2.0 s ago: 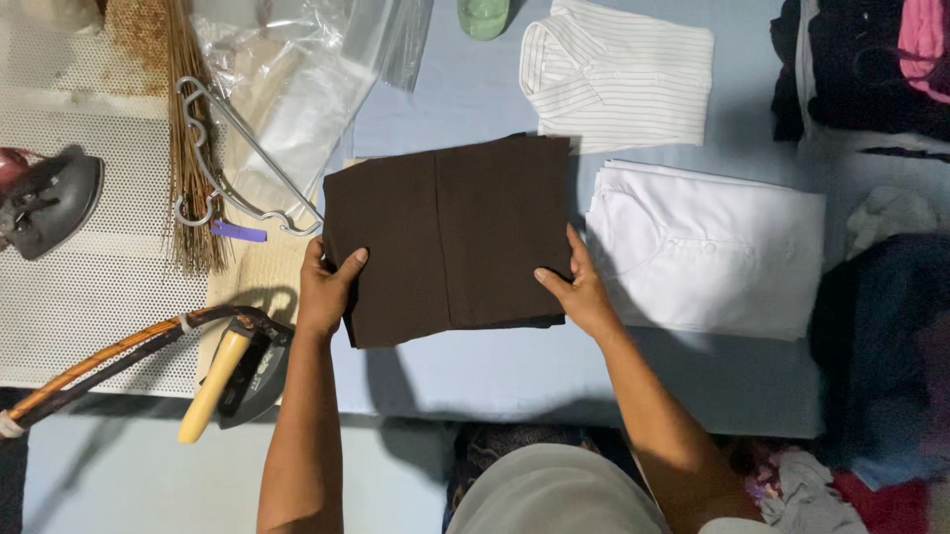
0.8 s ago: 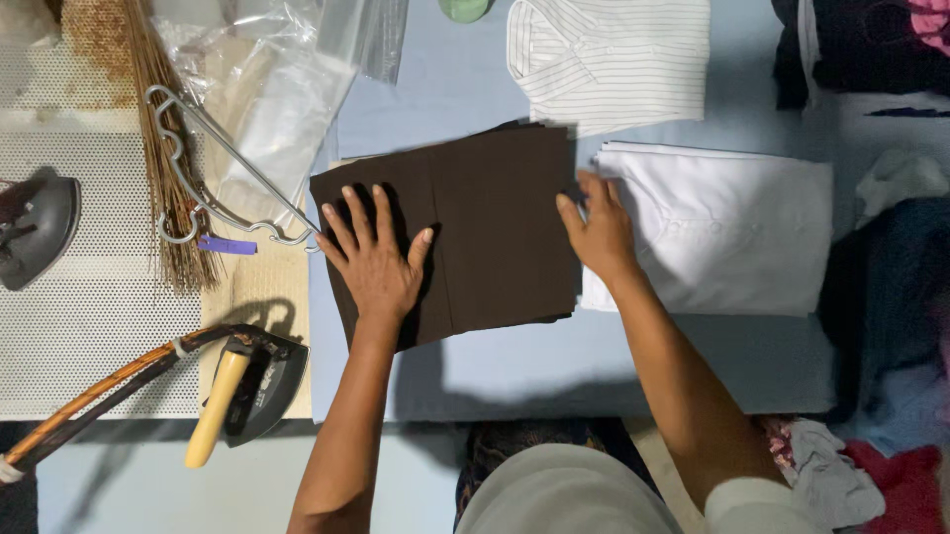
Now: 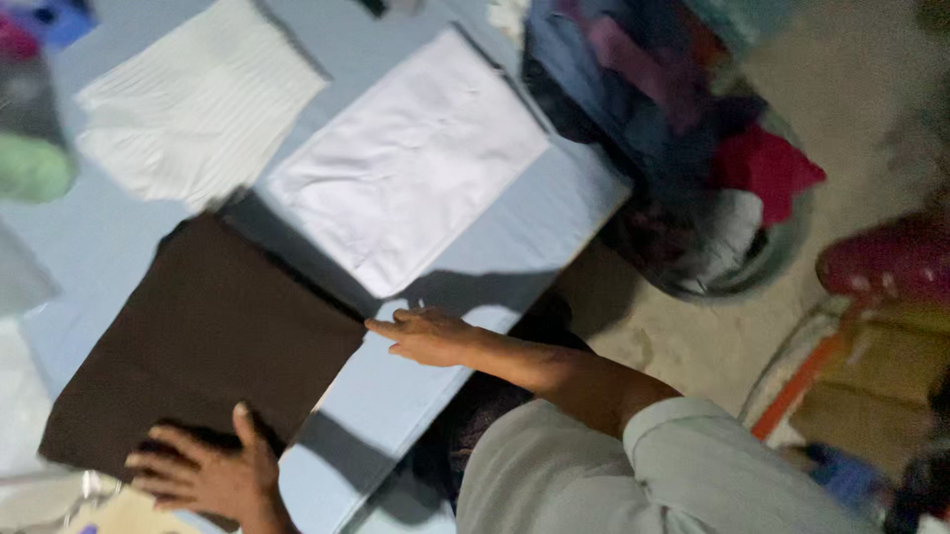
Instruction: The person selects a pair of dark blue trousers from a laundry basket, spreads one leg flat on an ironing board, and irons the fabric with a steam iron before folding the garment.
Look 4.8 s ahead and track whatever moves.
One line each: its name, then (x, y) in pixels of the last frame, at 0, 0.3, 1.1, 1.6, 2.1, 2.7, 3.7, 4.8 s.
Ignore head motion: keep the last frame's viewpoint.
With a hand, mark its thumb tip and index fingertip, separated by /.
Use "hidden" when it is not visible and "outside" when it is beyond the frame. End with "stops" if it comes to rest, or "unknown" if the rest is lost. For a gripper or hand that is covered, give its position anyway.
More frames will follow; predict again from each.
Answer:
light grey garment: (715, 237) (715, 237) (715, 237) (710, 227) (736, 222) (882, 182) (772, 247) (763, 278)
crimson red garment: (764, 166) (764, 166) (764, 166) (764, 166) (764, 166) (764, 166) (764, 166) (826, 174)
left hand: (244, 409)/(157, 433) (389, 344)/(334, 327) (633, 274)/(610, 236) (637, 280)/(607, 251) (746, 290)/(717, 278) (812, 259)/(778, 224) (777, 260)/(766, 256) (779, 263)/(782, 267)
right hand: (393, 353)/(371, 322) (529, 332)/(524, 314) (751, 268)/(747, 270) (745, 228)/(759, 199) (785, 232)/(776, 233) outside (871, 246)/(865, 244) (905, 209)/(888, 203)

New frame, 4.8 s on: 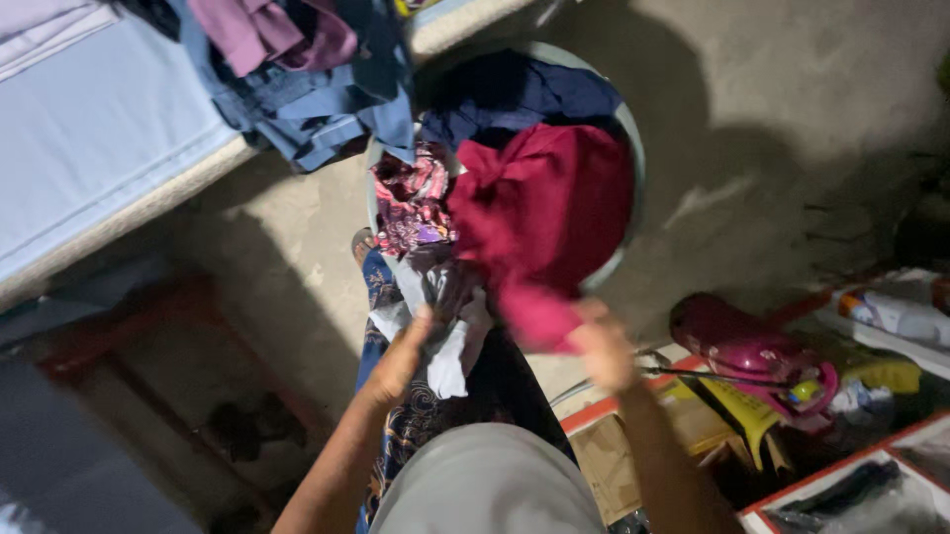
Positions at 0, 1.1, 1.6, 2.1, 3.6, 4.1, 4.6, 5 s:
light grey garment: (438, 319) hidden (345, 370) (347, 364) (395, 302) (385, 313) (381, 322) (380, 311)
crimson red garment: (542, 223) (401, 326) (414, 310) (416, 299) (438, 240) (418, 246) (417, 253) (417, 244)
navy blue garment: (517, 93) (517, 93) (517, 93) (515, 99) (547, 225) (492, 242) (488, 242) (487, 254)
dark blue trousers: hidden hidden hidden hidden (508, 85) (508, 85) (512, 73) (541, 73)
black garment: hidden hidden hidden hidden hidden (471, 116) (471, 116) (499, 130)
left hand: (427, 312)/(458, 316) (373, 420)/(375, 406) (388, 401)/(384, 381) (382, 393)/(383, 375) (453, 290)/(463, 305) (431, 358)/(422, 349) stops
right hand: (597, 307)/(594, 290) (501, 242)/(501, 216) (504, 159)/(516, 130) (525, 129)/(532, 125) (482, 358)/(481, 354) (535, 119)/(545, 102) (527, 121)/(538, 115) (574, 159)/(584, 151)

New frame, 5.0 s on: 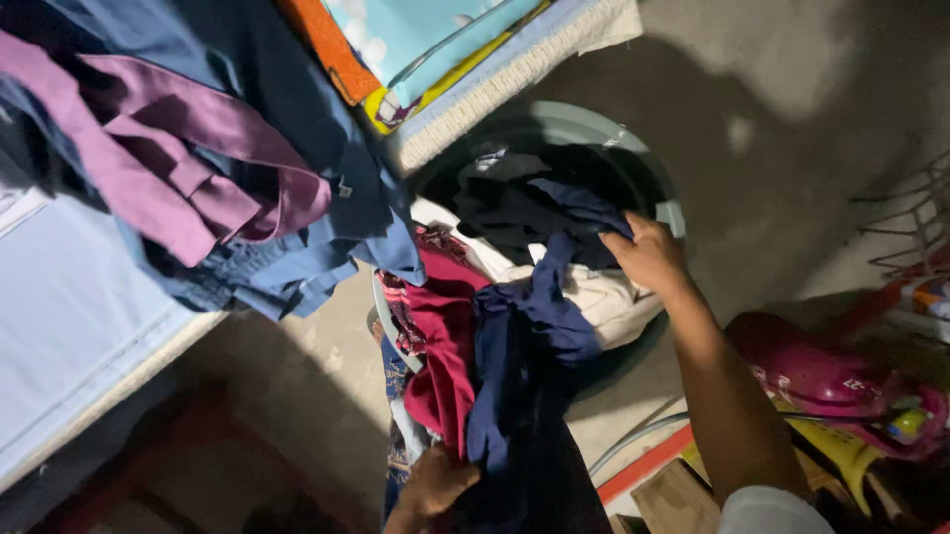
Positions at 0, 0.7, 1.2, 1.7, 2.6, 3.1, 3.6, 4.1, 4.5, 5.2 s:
light grey garment: (407, 427) (412, 419) (418, 409) (412, 397) (414, 388) (436, 389) stops
crimson red garment: (438, 349) (444, 329) (440, 316) (426, 300) (416, 305) (411, 320) stops
navy blue garment: (522, 363) (517, 383) (507, 356) hidden hidden hidden hidden hidden hidden hidden
dark blue trousers: (576, 205) (784, 471) (852, 491) (542, 355) outside hidden hidden hidden hidden hidden
black garment: (512, 215) (588, 337) (616, 447) (495, 397) (505, 348) (498, 443) stops
left hand: (473, 473)/(456, 475) (487, 447)/(463, 451) (499, 388)/(494, 387) (456, 347)/(454, 334) (449, 326)/(459, 332) (526, 436)/(500, 381) outside outside unknown
right hand: (604, 234)/(614, 220) (759, 359)/(755, 333) outside/(846, 515) (554, 457)/(568, 440) outside outside outside outside outside outside

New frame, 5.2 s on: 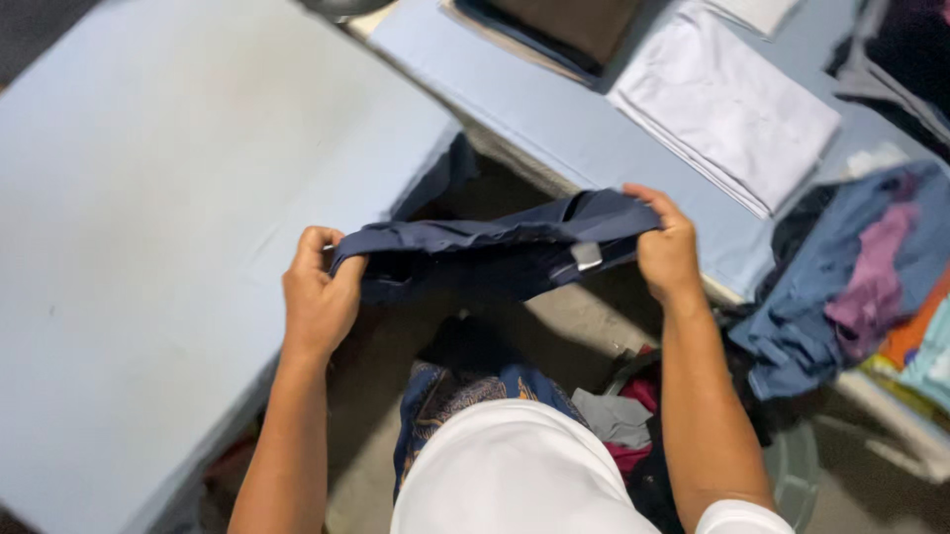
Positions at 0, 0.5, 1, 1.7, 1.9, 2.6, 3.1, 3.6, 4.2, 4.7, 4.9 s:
dark blue trousers: (490, 249) (453, 218) (33, 239) (154, 238) (146, 236) (153, 250) (160, 256) (149, 253) (168, 261) (180, 266) (174, 258)
left hand: (356, 250)/(345, 252) (343, 328)/(342, 327) outside/(48, 377) (127, 394)/(99, 413) (123, 400)/(98, 418) (138, 479)/(106, 513) (103, 460)/(97, 486) (59, 454)/(59, 471) (61, 408)/(56, 421) (65, 411)/(71, 421) (57, 406)/(71, 418)

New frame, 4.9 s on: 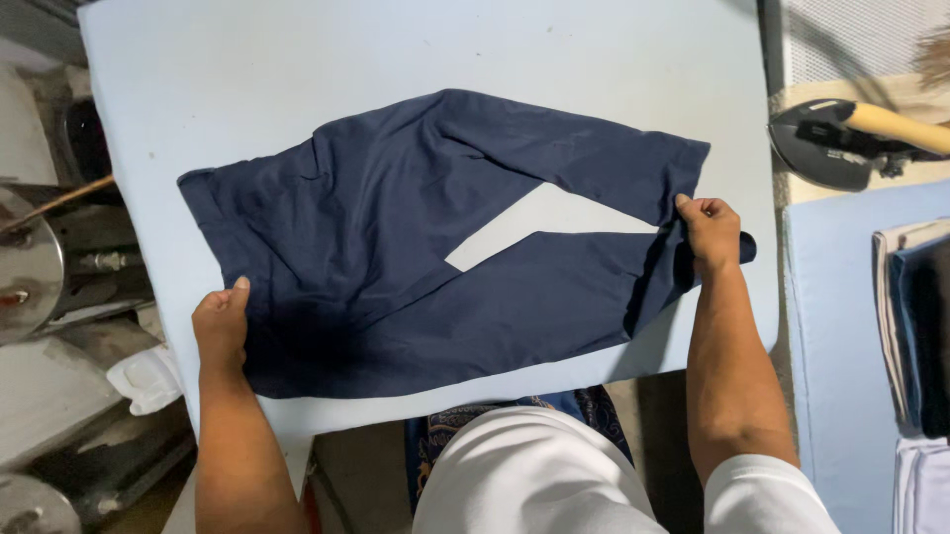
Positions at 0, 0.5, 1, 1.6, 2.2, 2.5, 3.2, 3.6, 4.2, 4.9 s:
dark blue trousers: (438, 245) (427, 231) (461, 169) (454, 222) (468, 230) (470, 239) (441, 253) (442, 247) (433, 253) (469, 242)
left hand: (245, 282)/(244, 294) (144, 271)/(154, 296) outside (232, 324)/(213, 347) (237, 361)/(221, 358) (233, 368)/(212, 367) (377, 297)/(366, 289) (292, 308)/(258, 307) (528, 322)/(506, 305) (329, 383)/(289, 393)
right hand: (682, 199)/(689, 208) (805, 160)/(805, 179) (934, 194)/(935, 203) (730, 266)/(738, 278) (760, 273)/(762, 274) (758, 273)/(761, 288) (540, 317)/(537, 304) (709, 258)/(743, 240) (758, 233)/(765, 246) (751, 229)/(760, 238)

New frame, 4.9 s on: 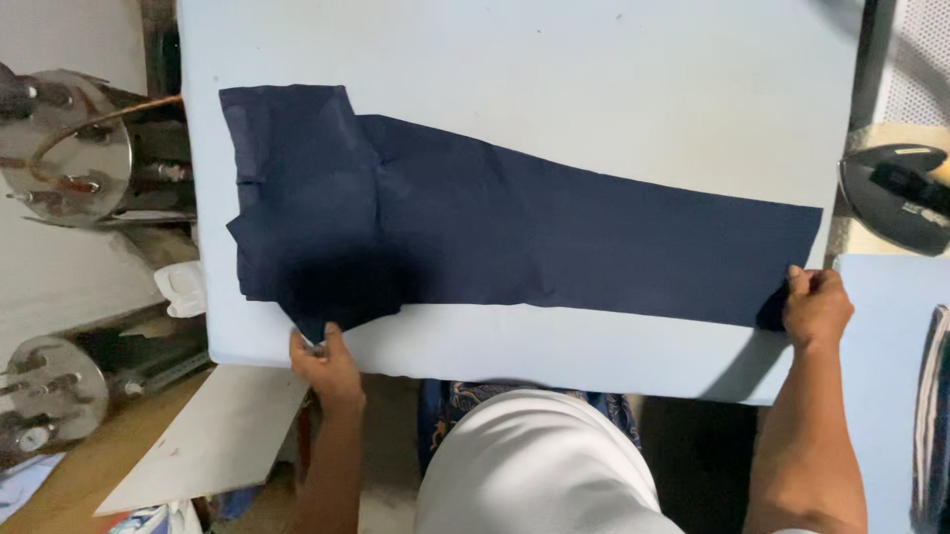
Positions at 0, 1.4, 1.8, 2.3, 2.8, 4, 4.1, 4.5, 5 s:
dark blue trousers: (497, 223) (498, 227) (496, 238) (493, 236) (459, 228) (459, 228) (459, 228) (470, 220) (467, 221)
left hand: (327, 323)/(290, 324) (230, 149)/(211, 137) (253, 135)/(246, 135) (237, 133)/(223, 133) (363, 175)/(357, 155) (442, 318)/(445, 315) (444, 316)/(448, 315) (448, 301)/(453, 309) (482, 310)/(480, 313)
right hand: (794, 269)/(802, 280) (323, 196)/(320, 163) (442, 187)/(457, 147) (407, 181)/(417, 140) (492, 215)/(514, 172) (747, 333)/(754, 338) (790, 329)/(807, 337) (780, 301)/(785, 314) (783, 299)/(795, 310)

